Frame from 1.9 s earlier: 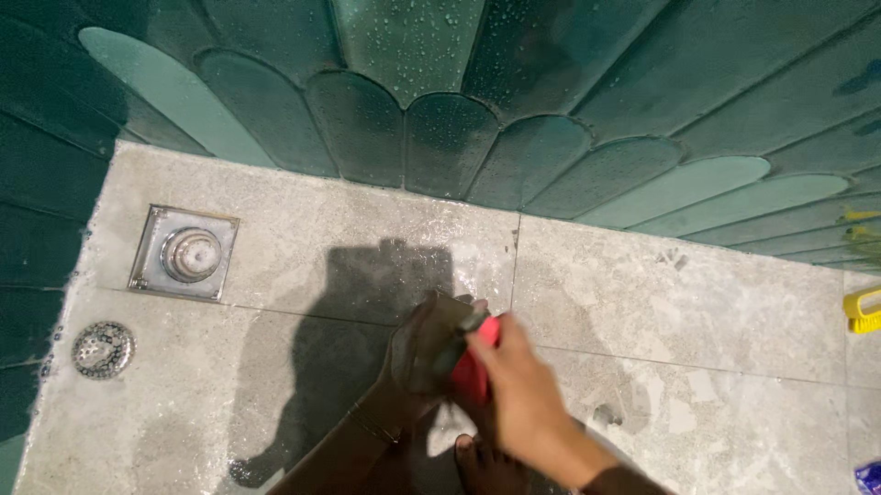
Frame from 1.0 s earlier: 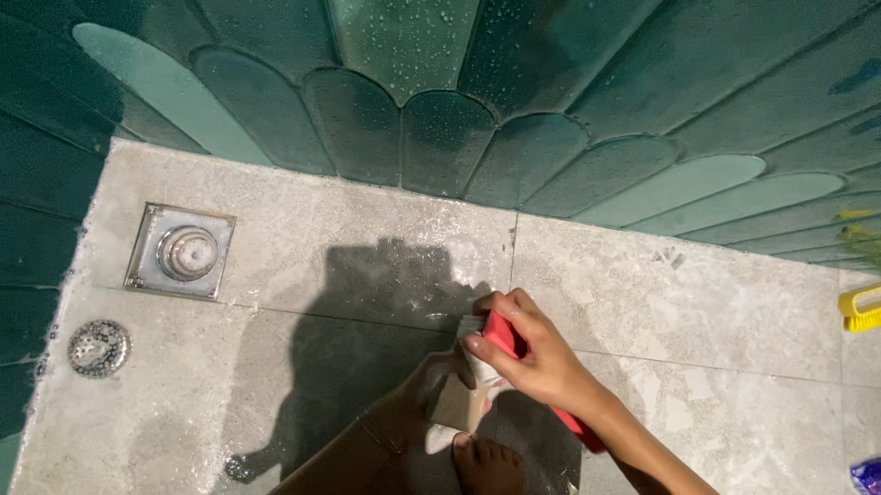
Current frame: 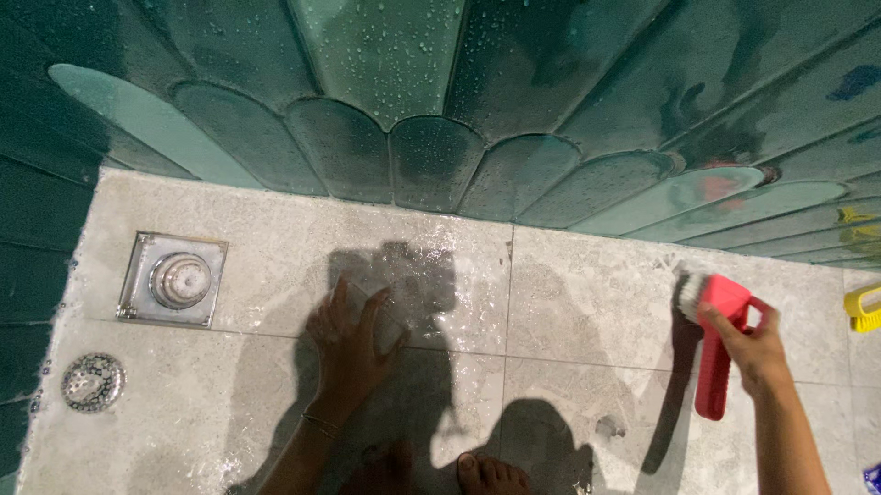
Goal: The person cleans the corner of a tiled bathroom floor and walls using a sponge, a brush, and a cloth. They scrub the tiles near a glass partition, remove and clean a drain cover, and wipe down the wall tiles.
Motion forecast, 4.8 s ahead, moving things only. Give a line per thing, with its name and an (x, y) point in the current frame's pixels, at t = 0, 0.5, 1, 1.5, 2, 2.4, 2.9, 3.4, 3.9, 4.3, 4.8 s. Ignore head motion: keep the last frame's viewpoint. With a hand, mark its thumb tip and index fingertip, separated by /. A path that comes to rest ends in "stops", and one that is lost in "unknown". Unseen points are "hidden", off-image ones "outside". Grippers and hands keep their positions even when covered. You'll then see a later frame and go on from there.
red long-handled scrub brush: (716, 309) (483, 263) (674, 277) (437, 282) (566, 260) (242, 211) (522, 246) (376, 231) (183, 248) (151, 274) (138, 259)
square grey tile drain cover: (365, 323) (359, 324) (356, 324) (350, 326) (314, 418) stops
left hand: (408, 331)/(384, 287) (406, 330)/(383, 293) (403, 329)/(376, 295) (392, 329)/(369, 295) (364, 365)/(343, 311) (350, 380)/(327, 329) (340, 405)/(311, 344) (332, 423)/(317, 370) (59, 387)/(44, 390) (58, 394)/outside (87, 399)/outside
right hand: (701, 306)/(744, 299) (475, 269)/(504, 235) (659, 263)/(686, 267) (432, 310)/(438, 264) (570, 294)/(560, 248) (269, 241)/(233, 218) (533, 278)/(532, 237) (386, 265)/(385, 221) (186, 291)/(186, 250) (156, 314)/(153, 266) (137, 306)/(136, 252)

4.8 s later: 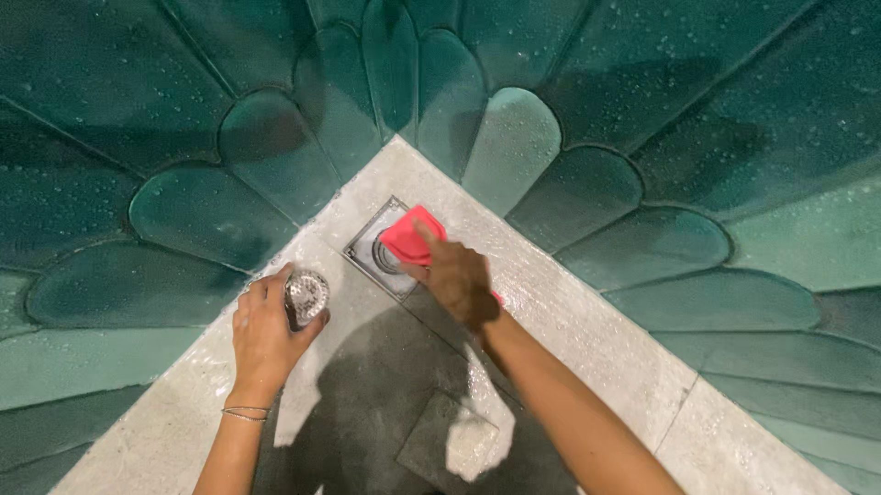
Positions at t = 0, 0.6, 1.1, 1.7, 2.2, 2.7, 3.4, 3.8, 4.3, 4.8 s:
red long-handled scrub brush: (414, 235) (386, 227) (381, 233) (365, 246) (411, 246) (385, 241) (542, 366) (533, 470) outside outside
round perforated metal drain strainer: (304, 293) (304, 291) (310, 291) (309, 285) (309, 279) (312, 284) (353, 307) (419, 334) stops
left hand: (328, 316)/(289, 264) (325, 319)/(290, 263) (325, 322)/(291, 263) (317, 311)/(293, 264) (318, 303)/(293, 262) (322, 305)/(294, 263) (371, 329)/(344, 279) (518, 377)/(515, 337) (636, 455)/(656, 425) (624, 478)/(657, 439)
right hand: (396, 269)/(413, 228) (370, 259)/(388, 229) (367, 260)/(389, 224) (356, 270)/(376, 229) (391, 277)/(407, 238) (377, 279)/(390, 236) (531, 406)/(548, 351) outside/(558, 470) outside outside

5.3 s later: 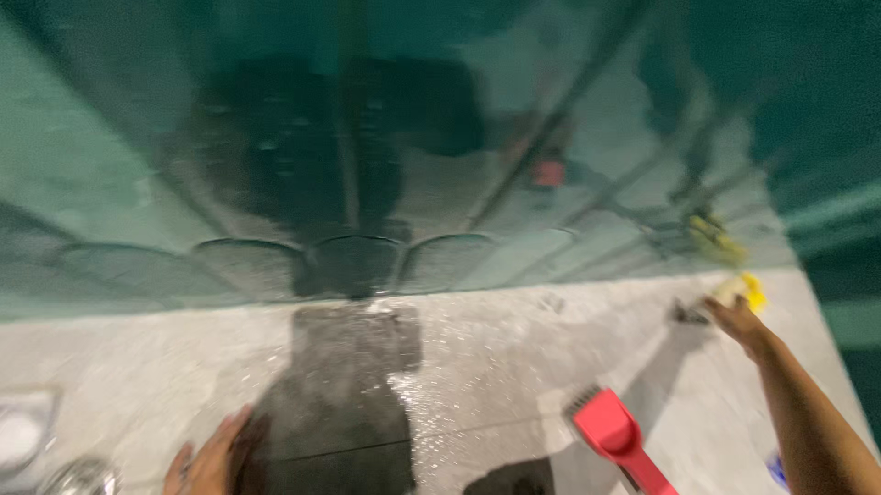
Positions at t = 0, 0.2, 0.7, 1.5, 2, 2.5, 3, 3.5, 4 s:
yellow loop-handled scrub brush: (741, 293) (757, 316) (433, 339) outside outside outside outside outside outside
left hand: (255, 463)/(244, 413) (274, 470)/(275, 418) (235, 481)/(238, 430) outside outside outside outside outside outside
right hand: (699, 307)/(714, 309) (675, 321)/(700, 333) (460, 369)/(454, 348) outside outside outside outside outside outside

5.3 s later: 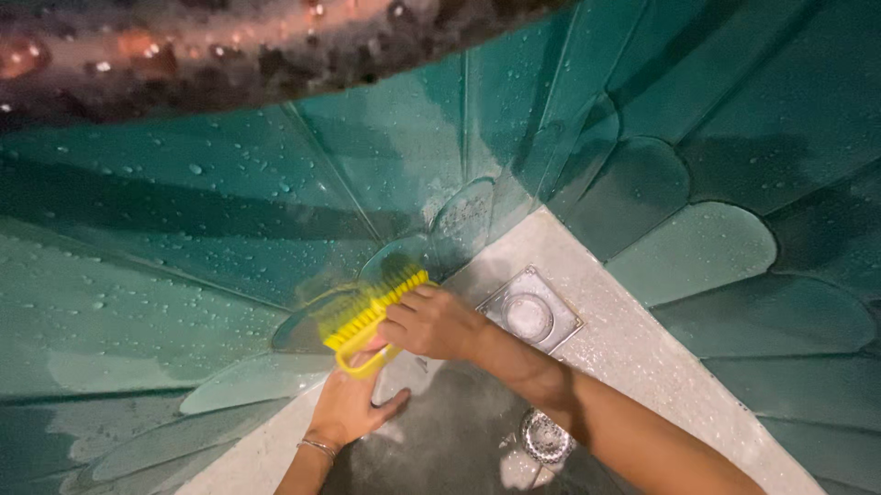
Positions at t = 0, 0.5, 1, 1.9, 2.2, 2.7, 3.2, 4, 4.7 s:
yellow loop-handled scrub brush: (372, 320) (311, 391) (420, 311) (515, 256) (522, 248) (676, 383) (510, 265) (543, 232) (534, 271)
left hand: (403, 392)/(391, 342) (315, 430)/(319, 433) (314, 442)/(305, 434) (401, 387)/(393, 339) (441, 359)/(431, 309) (480, 355)/(462, 299) (499, 353)/(483, 295) (499, 355)/(487, 297) (505, 369)/(493, 310)
right hand: (399, 333)/(400, 329) (324, 402)/(328, 392) (442, 317)/(445, 317) (511, 267)/(529, 275) (536, 265)/(541, 270) (681, 405)/(692, 390) (521, 273)/(531, 272) (566, 218)/(547, 223) (560, 247)/(545, 247)

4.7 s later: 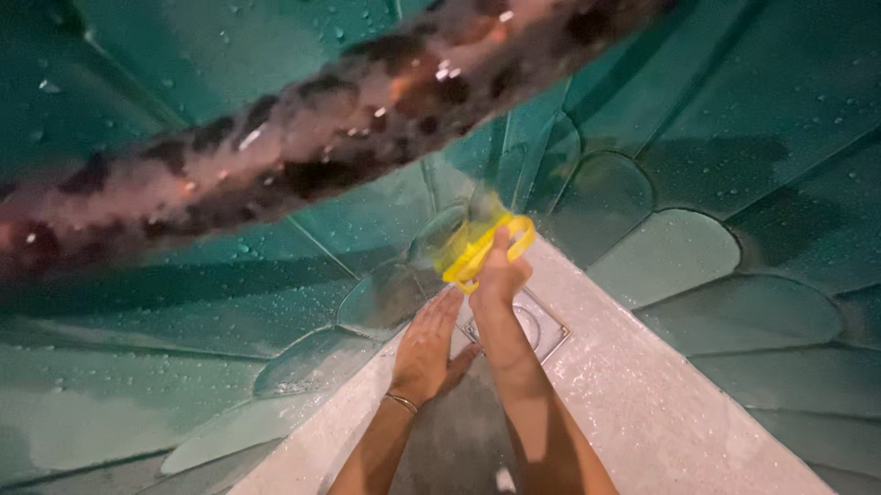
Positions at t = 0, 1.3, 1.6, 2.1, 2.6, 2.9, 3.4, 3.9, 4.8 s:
yellow loop-handled scrub brush: (487, 250) (278, 378) (316, 323) (202, 479) (267, 427) (290, 393) (213, 491) outside outside
left hand: (477, 347)/(456, 294) (309, 473)/(260, 442) outside/(210, 475) outside outside outside outside outside outside
right hand: (506, 223)/(494, 226) (276, 371)/(272, 388) (306, 322)/(304, 338) (237, 474)/(225, 474) (286, 420)/(268, 426) (307, 390)/(292, 387) (230, 471)/(217, 477) outside outside

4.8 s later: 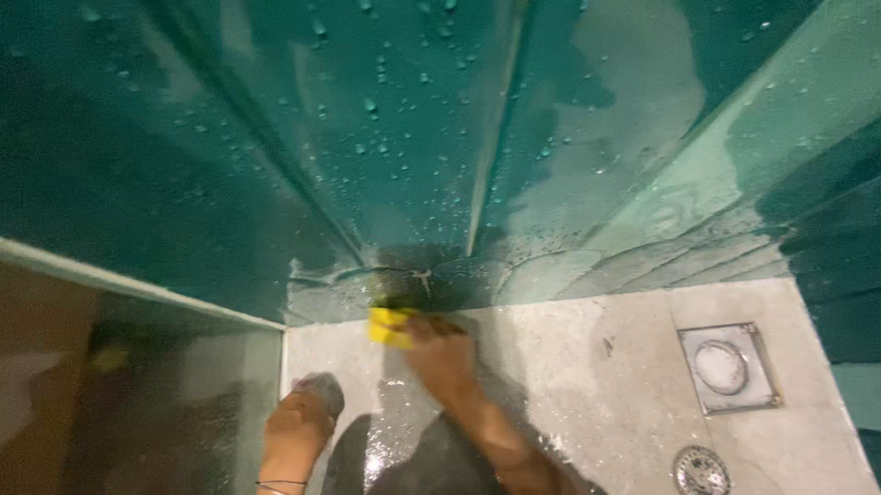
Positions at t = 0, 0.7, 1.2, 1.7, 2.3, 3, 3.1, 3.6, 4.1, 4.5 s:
yellow loop-handled scrub brush: (394, 327) (556, 329) (669, 330) (485, 343) (355, 424) (313, 470) (328, 423) (338, 368) (427, 362) (327, 403)
left hand: (317, 407)/(309, 381) (328, 399)/(305, 388) (386, 371)/(372, 359) (399, 370)/(389, 352) (298, 402)/(288, 396) (277, 430)/(274, 434) (279, 432)/(274, 440) (286, 405)/(268, 381) (346, 431)/(336, 410) (316, 443)/(324, 432)
right hand: (413, 336)/(411, 329) (336, 409)/(343, 407) (625, 344)/(639, 353) (495, 367)/(504, 370) (302, 427)/(310, 423) (312, 468)/(321, 470) (301, 454)/(309, 455) (361, 383)/(361, 383) (454, 363)/(442, 345) (352, 406)/(362, 402)

